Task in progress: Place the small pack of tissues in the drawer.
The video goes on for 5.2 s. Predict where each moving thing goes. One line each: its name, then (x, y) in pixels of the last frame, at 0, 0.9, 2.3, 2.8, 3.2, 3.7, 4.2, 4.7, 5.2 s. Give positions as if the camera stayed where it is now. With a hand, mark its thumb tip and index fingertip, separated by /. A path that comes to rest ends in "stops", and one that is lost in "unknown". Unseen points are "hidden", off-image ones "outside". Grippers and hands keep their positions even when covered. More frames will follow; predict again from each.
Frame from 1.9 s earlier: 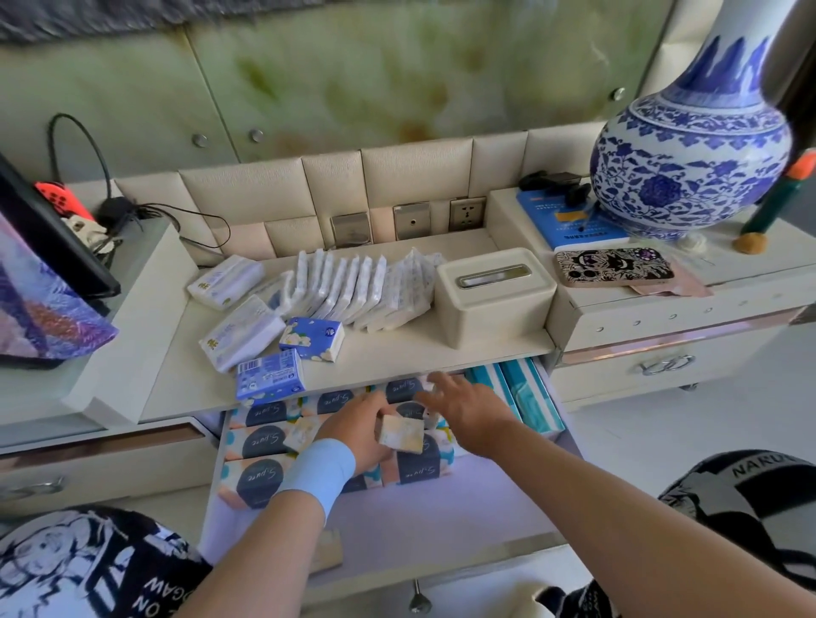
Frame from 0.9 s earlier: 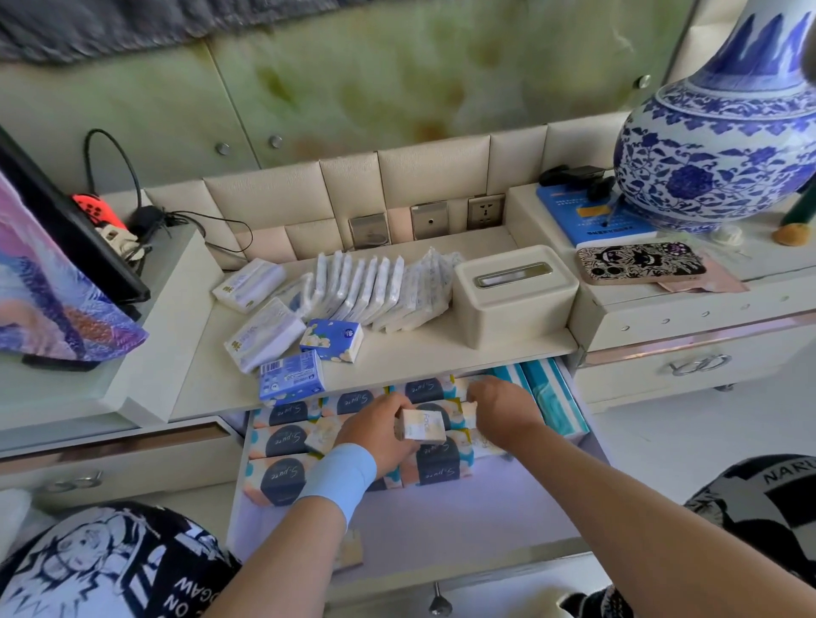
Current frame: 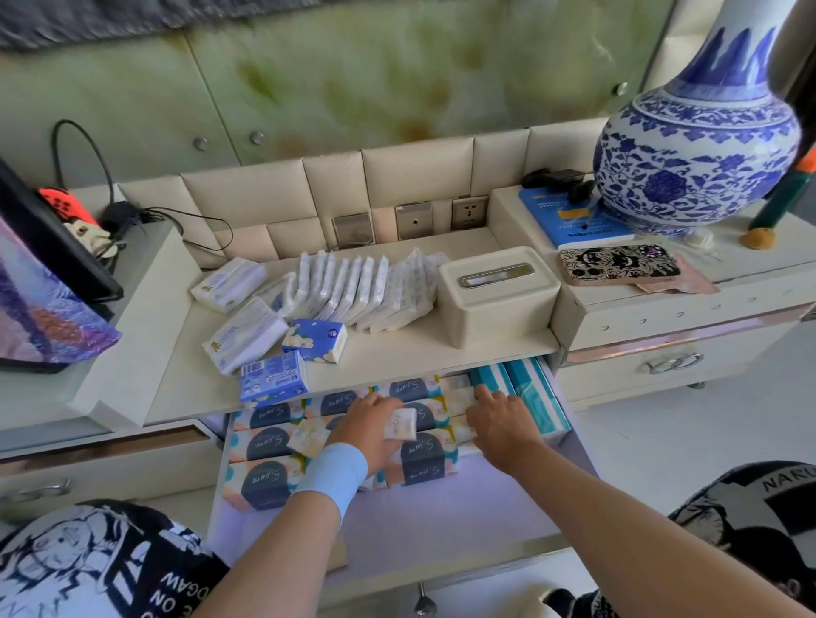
small cream tissue pack: (400, 424) (371, 463) (412, 439) (412, 431) (413, 434) (422, 450) (480, 434) (463, 433) (461, 430)
small cream tissue pack: (310, 440) (310, 440) (310, 440) (310, 440) (310, 440) (310, 440) (340, 456) (336, 540) (356, 544)
small cream tissue pack: (337, 554) (337, 554) (337, 554) (337, 554) (337, 554) (337, 554) (337, 554) (358, 524) (380, 493)
small cream tissue pack: (462, 427) (437, 427) (456, 406) (455, 389) (453, 384) stops
left hand: (398, 437)/(402, 404) (370, 472)/(367, 446) (404, 451)/(412, 418) (408, 444)/(414, 410) (408, 450)/(415, 412) (428, 462)/(422, 427) (334, 480)/(345, 435) (324, 565)/(338, 519) (346, 564)/(346, 535)
right hand: (474, 433)/(472, 415) (440, 445)/(445, 426) (469, 426)/(457, 394) (458, 437)/(453, 397) (463, 441)/(459, 388) (426, 467)/(417, 424) (483, 445)/(476, 412) (473, 472)/(473, 445) (475, 466)/(469, 432)

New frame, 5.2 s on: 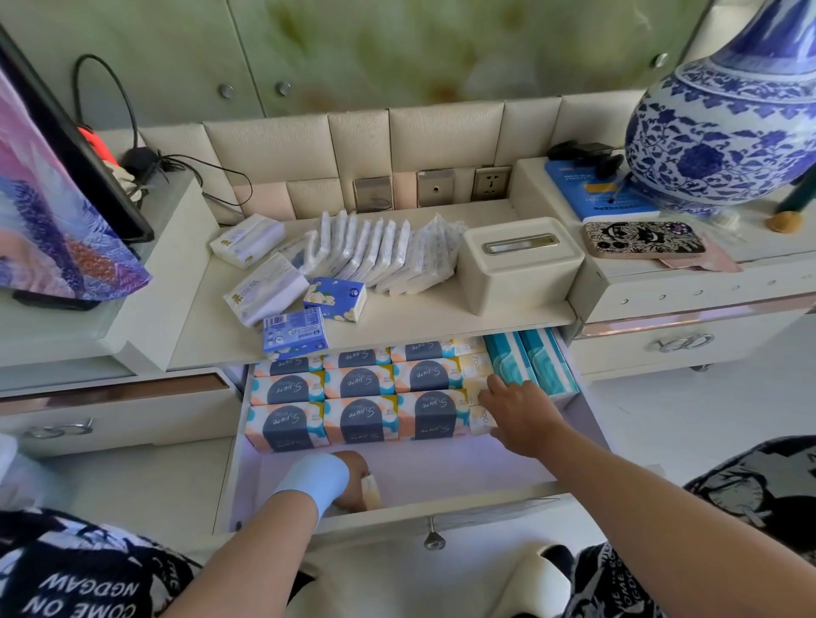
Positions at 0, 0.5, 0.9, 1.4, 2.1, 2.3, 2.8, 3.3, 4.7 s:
small cream tissue pack: (477, 392) (477, 393) (478, 389) (475, 378) (481, 371) (476, 357) stops
small cream tissue pack: (371, 492) (429, 401) (434, 399) (446, 382) (447, 365) (445, 371) (474, 375) (488, 396) (482, 381)
small cream tissue pack: (397, 445) (421, 417) (427, 416) (438, 399) (438, 380) (437, 385) (475, 391) (486, 414) hidden
left hand: (364, 507)/(361, 483) (436, 415)/(433, 387) (440, 410)/(434, 384) (447, 398)/(429, 370) (437, 369)/(434, 363) (433, 373)/(431, 357) (460, 372)/(455, 364) (449, 406)/(455, 366) (446, 412)/(458, 360)
right hand: (488, 426)/(484, 395) (488, 420)/(488, 396) (495, 427)/(491, 400) (496, 390)/(481, 371) (494, 415)/(492, 378) (496, 397)/(498, 368) (473, 405)/(475, 358) (485, 425)/(483, 392) (488, 401)/(491, 348)

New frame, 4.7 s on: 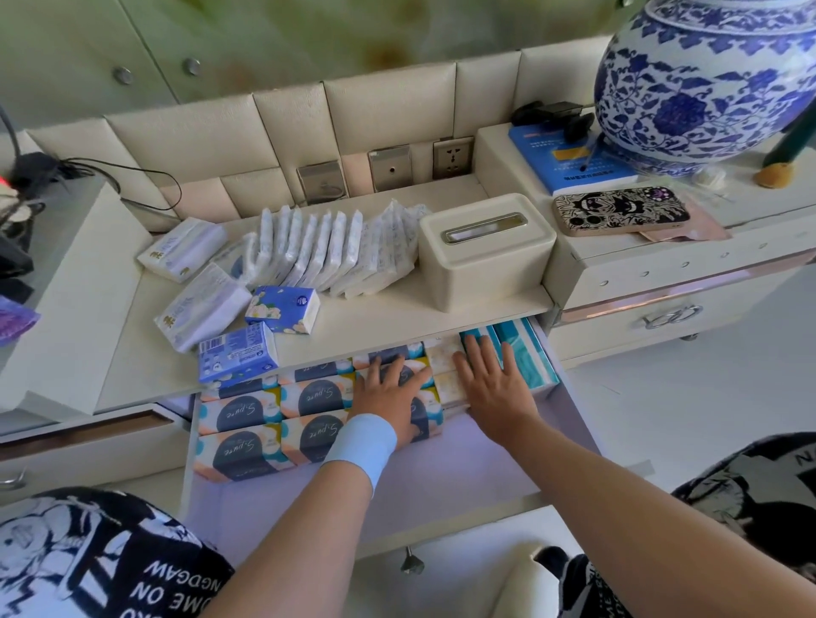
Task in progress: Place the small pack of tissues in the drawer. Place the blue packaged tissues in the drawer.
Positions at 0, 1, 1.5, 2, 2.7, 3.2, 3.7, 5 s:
blue tissue pack with barcode: (237, 353) (237, 353) (237, 353) (237, 353) (237, 353) (237, 353) (236, 355) (290, 418)
blue tissue pack with cartoon print: (283, 308) (283, 308) (283, 308) (283, 308) (283, 308) (283, 308) (283, 308) (335, 402)
white drawer with lilac interior: (386, 457) (386, 457) (386, 446) (390, 488) stops
left hand: (417, 424)/(426, 363) (399, 422)/(405, 358) (407, 494)/(396, 496) (360, 468)/(370, 423) (341, 470)/(344, 407) (333, 478)/(335, 417) (190, 365)/(195, 335) (284, 426)/(288, 398)
right hand: (464, 405)/(462, 346) (439, 401)/(451, 334) (448, 480)/(440, 493) (427, 470)/(418, 417) (401, 465)/(385, 381) (360, 471)/(356, 388) (262, 364)/(248, 321) (332, 406)/(336, 420)

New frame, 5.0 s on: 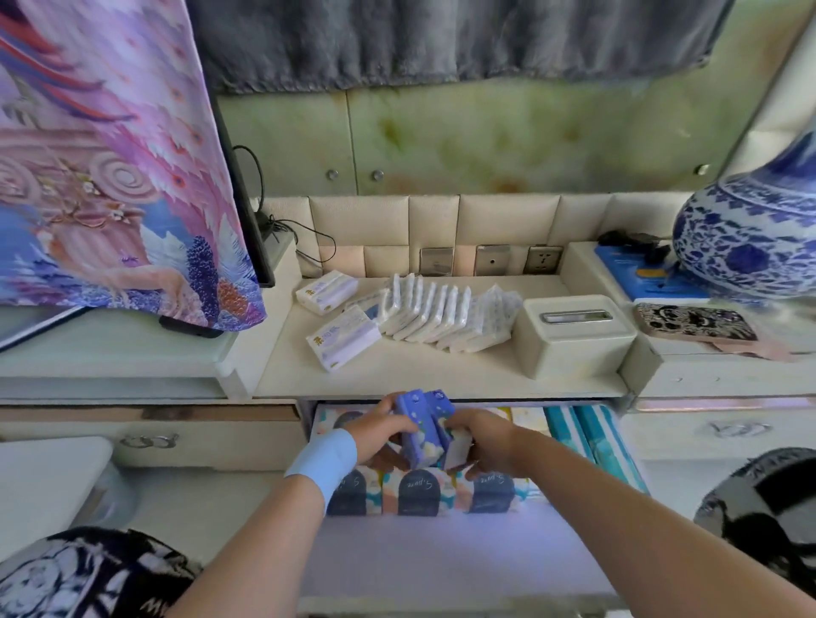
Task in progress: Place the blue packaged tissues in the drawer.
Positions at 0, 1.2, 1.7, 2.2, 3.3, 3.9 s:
blue tissue pack with barcode: (416, 428) (324, 567) (312, 576) (309, 568) stops
blue tissue pack with cartoon print: (445, 427) (364, 522) (339, 525) (327, 520) (315, 517) (318, 519)
left hand: (414, 431)/(415, 412) (326, 572)/(339, 536) (311, 544)/(315, 532) (323, 538)/(305, 544) (307, 554)/(312, 487) (299, 587)/(320, 484)
right hand: (447, 427)/(446, 441) (361, 480)/(369, 517) (345, 524)/(352, 528) (327, 531)/(342, 544) (321, 548)/(321, 519) (332, 575)/(312, 546)

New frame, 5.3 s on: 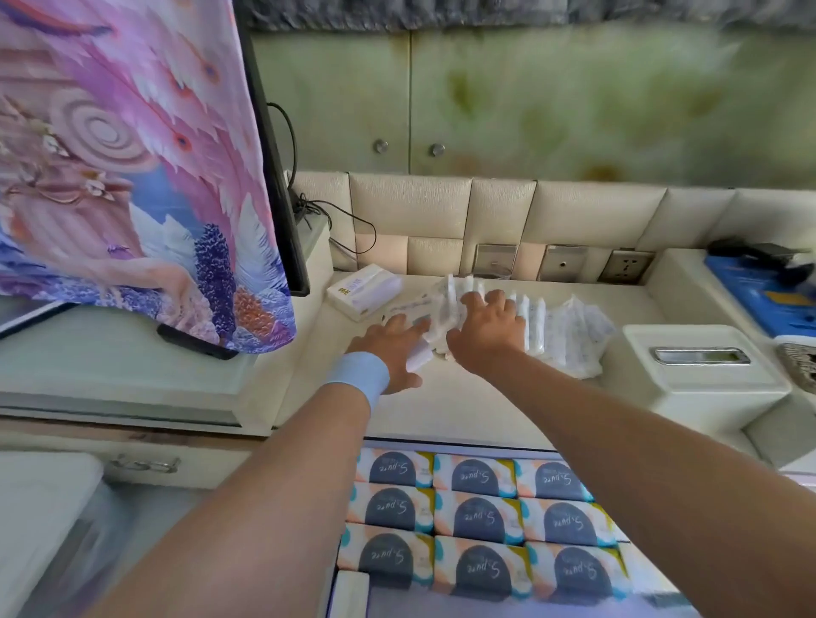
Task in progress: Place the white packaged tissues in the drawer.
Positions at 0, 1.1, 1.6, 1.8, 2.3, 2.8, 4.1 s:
white tissue packet with blue label: (414, 310) (432, 336) (424, 374) (436, 400) (408, 493) (380, 568) hidden
white tissue packet with blue label: hidden hidden hidden hidden (427, 393) (427, 393) (511, 537)
row of white tissue packets: (520, 325) (519, 341) (521, 358) (521, 357) (521, 357) (521, 357) (502, 365)
white and lavender tissue pack: (416, 356) (331, 380) stops
left hand: (412, 377)/(425, 323) (423, 367)/(430, 318) (385, 372)/(406, 335) (388, 406)/(416, 355) (396, 482)/(384, 461) (369, 534)/(367, 476) (482, 442)/(429, 394)
right hand: (458, 327)/(469, 300) (449, 351)/(471, 316) (491, 382)/(506, 336) (455, 388)/(449, 355) (428, 453)/(429, 467) (455, 417)/(484, 379) (513, 529)/(518, 512)

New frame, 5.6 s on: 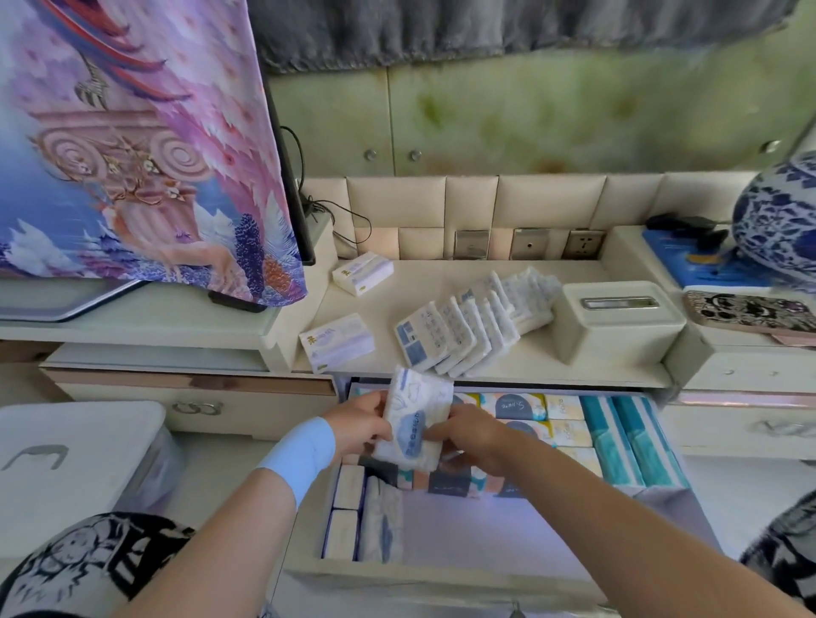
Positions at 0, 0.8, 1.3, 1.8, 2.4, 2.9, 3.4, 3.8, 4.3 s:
white tissue packet with blue label: (381, 521) (381, 521) (407, 543) (423, 537) (447, 524) (377, 520) (370, 514) (367, 515) (366, 528)
white tissue packet with blue label: (414, 418) (442, 469) (486, 524) (489, 532) (473, 529) (405, 518) (385, 515) stops
left hand: (392, 436)/(404, 406) (429, 488)/(438, 478) (401, 543)/(413, 508) (415, 523)/(409, 493) (452, 518)/(439, 508) (366, 480)/(381, 459) (365, 500)/(377, 462) (349, 519)/(364, 446) (365, 513)/(388, 465)
right hand: (427, 436)/(422, 429) (443, 463)/(445, 478) (480, 509)/(484, 496) (479, 502)/(486, 505) (470, 508)/(472, 517) (418, 515)/(406, 511) (394, 519)/(379, 528) (380, 501)/(381, 494) (392, 505)/(391, 487)

